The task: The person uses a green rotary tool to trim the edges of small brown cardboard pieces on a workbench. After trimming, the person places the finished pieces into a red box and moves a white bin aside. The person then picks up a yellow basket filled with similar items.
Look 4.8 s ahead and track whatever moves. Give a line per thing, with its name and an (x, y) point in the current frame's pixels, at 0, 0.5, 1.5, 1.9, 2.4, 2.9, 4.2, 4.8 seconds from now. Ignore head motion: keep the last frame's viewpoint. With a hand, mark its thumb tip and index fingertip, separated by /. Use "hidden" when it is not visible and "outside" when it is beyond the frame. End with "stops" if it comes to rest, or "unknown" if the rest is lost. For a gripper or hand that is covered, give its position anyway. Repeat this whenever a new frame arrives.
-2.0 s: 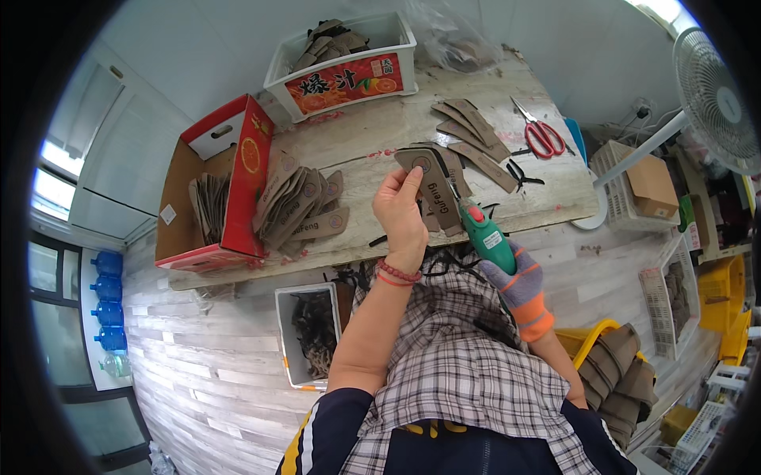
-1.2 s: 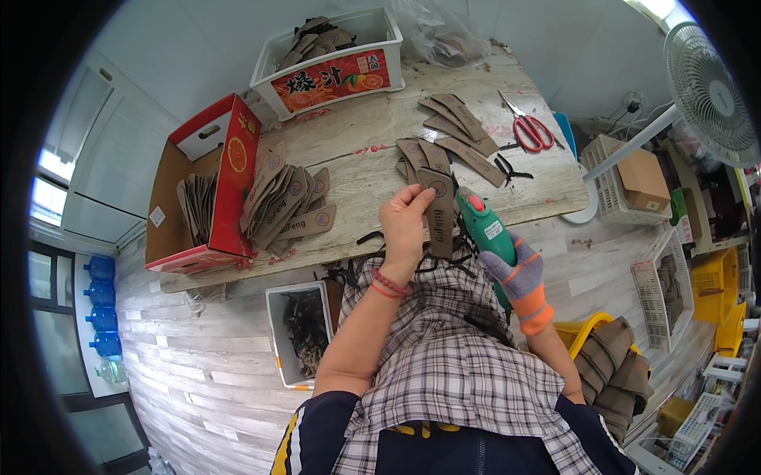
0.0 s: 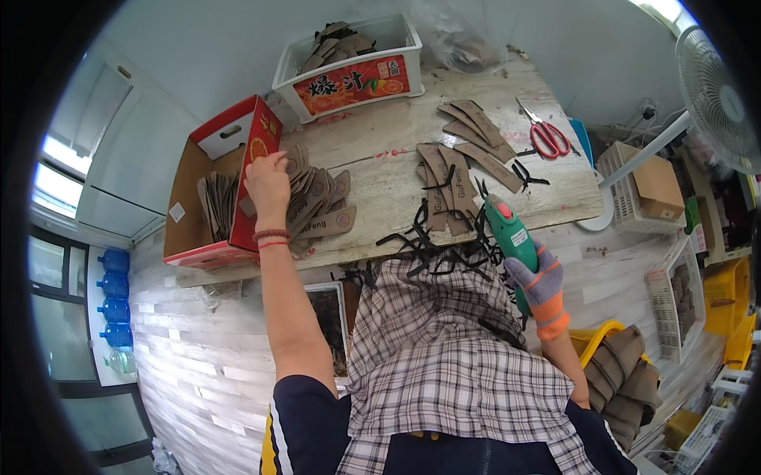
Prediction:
brown printed piece: (459, 184) (460, 182) (453, 194) (459, 206) (447, 197) (452, 211) (371, 198) (371, 198)
brown printed piece: (438, 176) (438, 176) (438, 176) (438, 176) (438, 176) (438, 176) (454, 190) (468, 206)
left hand: (287, 160)/(281, 150) (436, 158)/(424, 152) (437, 176)/(439, 174) (448, 188)/(451, 185) (440, 183)/(443, 179) (449, 197)/(450, 195) (439, 173)/(440, 173) (456, 188)/(457, 189)
right hand: (507, 262)/(515, 245) (513, 265)/(521, 250) (487, 262)/(503, 242) (493, 256)/(504, 240) (491, 265)/(503, 243) (496, 261)/(506, 242) (489, 264)/(504, 246) (496, 257)/(509, 241)

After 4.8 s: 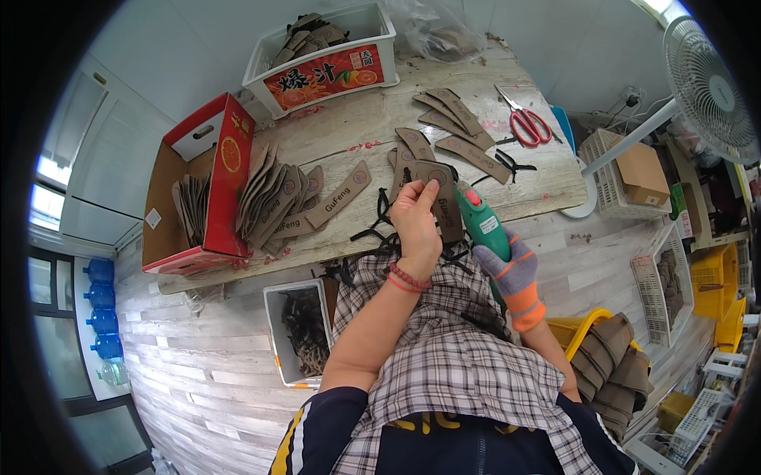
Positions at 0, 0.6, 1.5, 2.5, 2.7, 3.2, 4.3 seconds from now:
brown printed piece: (441, 199) (434, 197) (336, 203) stops
brown printed piece: (417, 146) (417, 146) (423, 156) (446, 192) (448, 199) (430, 186) (431, 199)
left hand: (430, 181)/(430, 181) (425, 183)/(428, 182) (418, 136)/(400, 136) (431, 172)/(430, 171) (435, 178)/(434, 177) (419, 171)/(425, 168) (429, 178)/(426, 179)

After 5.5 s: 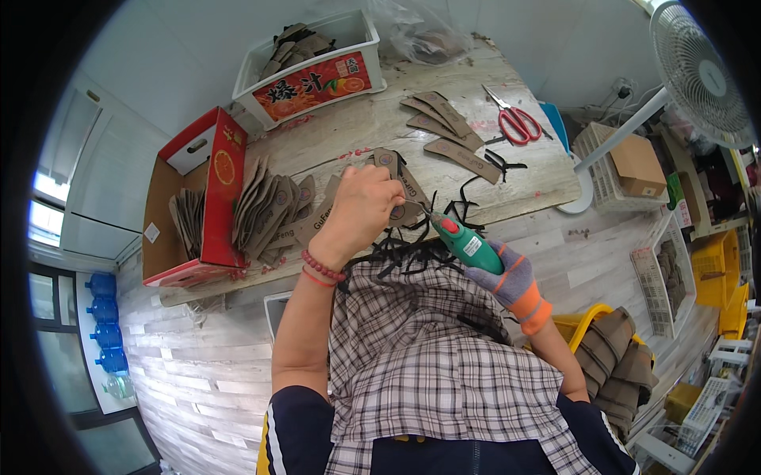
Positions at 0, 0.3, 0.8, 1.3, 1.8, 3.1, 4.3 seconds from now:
green electric cutter: (468, 246) (469, 245) (478, 236) (473, 226) (475, 225) (481, 224) (472, 228)
brown printed piece: (402, 213) (408, 215) (323, 200) (329, 212) (329, 212) (329, 212) hidden
brown printed piece: (400, 176) (400, 176) (400, 176) (392, 171) (421, 193) (428, 203) (332, 211)
brown printed piece: hidden hidden hidden hidden (381, 164) (381, 164) (407, 178)
left hand: (401, 199)/(396, 201) (406, 202)/(402, 205) (362, 174)/(348, 171) (394, 150)/(392, 145) (409, 166)/(407, 167) (426, 187)/(429, 183) (395, 162)/(397, 157)
right hand: (466, 273)/(478, 246) (468, 275)/(478, 245) (473, 262)/(485, 242) (468, 256)/(480, 236) (468, 254)/(480, 235) (475, 254)/(486, 234) (465, 255)/(479, 234)

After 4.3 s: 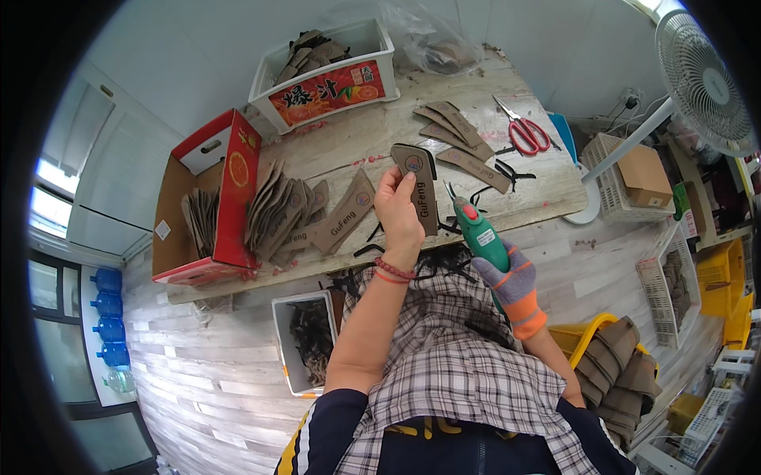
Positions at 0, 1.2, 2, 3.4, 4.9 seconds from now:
brown printed piece: (420, 186) (430, 201) (376, 195) (344, 203) (344, 203)
brown printed piece: hidden (411, 176) (411, 176) (440, 203) (441, 209)
left hand: (408, 170)/(410, 166) (419, 190)/(426, 184) (377, 187)/(374, 185) (427, 179)/(422, 182) (437, 198)/(438, 198)

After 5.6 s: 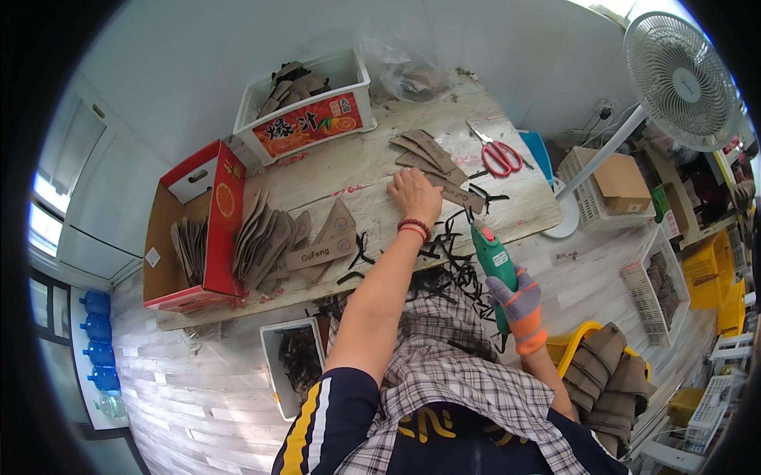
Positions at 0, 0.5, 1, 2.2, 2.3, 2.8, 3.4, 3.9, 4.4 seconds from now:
green electric cutter: (493, 258) (455, 252) (440, 261) (445, 264) (446, 263) (448, 263) (449, 266) (446, 261) (501, 256)
brown printed piece: (454, 194) (384, 210) (389, 232) (398, 245) (400, 246) (394, 249) (394, 247) (379, 251) (337, 258)
left hand: (433, 186)/(417, 176) (368, 199)/(367, 193) (370, 209)/(371, 206) (384, 222)/(385, 221) (386, 224)/(387, 222) (388, 225)/(395, 221) (395, 234)/(398, 236) (380, 242)/(377, 242) (449, 172)/(443, 150)
right hand: (488, 280)/(496, 267) (449, 280)/(464, 259) (434, 289)/(448, 266) (439, 292)/(453, 268) (439, 291)/(454, 268) (444, 291)/(456, 268) (445, 294)/(456, 269) (447, 292)/(457, 265) (496, 280)/(502, 268)

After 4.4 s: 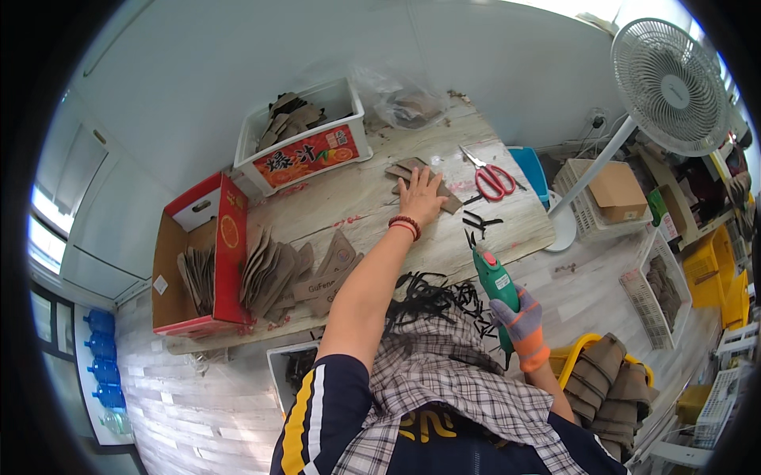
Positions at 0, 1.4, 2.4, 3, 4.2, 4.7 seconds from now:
green electric cutter: (496, 280) (459, 293) (465, 290) (464, 289) (461, 285) (466, 282)
stack of brown printed pieces: (423, 184) hidden (404, 291) stops
brown printed piece: hidden (411, 259) (414, 268) (418, 271) (334, 282) (334, 282)
brown printed piece: hidden hidden (401, 238) (401, 238) (413, 250) (429, 264)
left hand: (444, 198)/(438, 177) (399, 239)/(400, 239) (411, 253)/(418, 251) (415, 262)/(417, 264) (400, 232)/(400, 232) (420, 245)/(420, 244)
right hand: (491, 304)/(497, 291) (453, 316)/(468, 296) (461, 314)/(470, 295) (461, 314)/(470, 291) (455, 308)/(468, 291) (460, 306)/(472, 288)

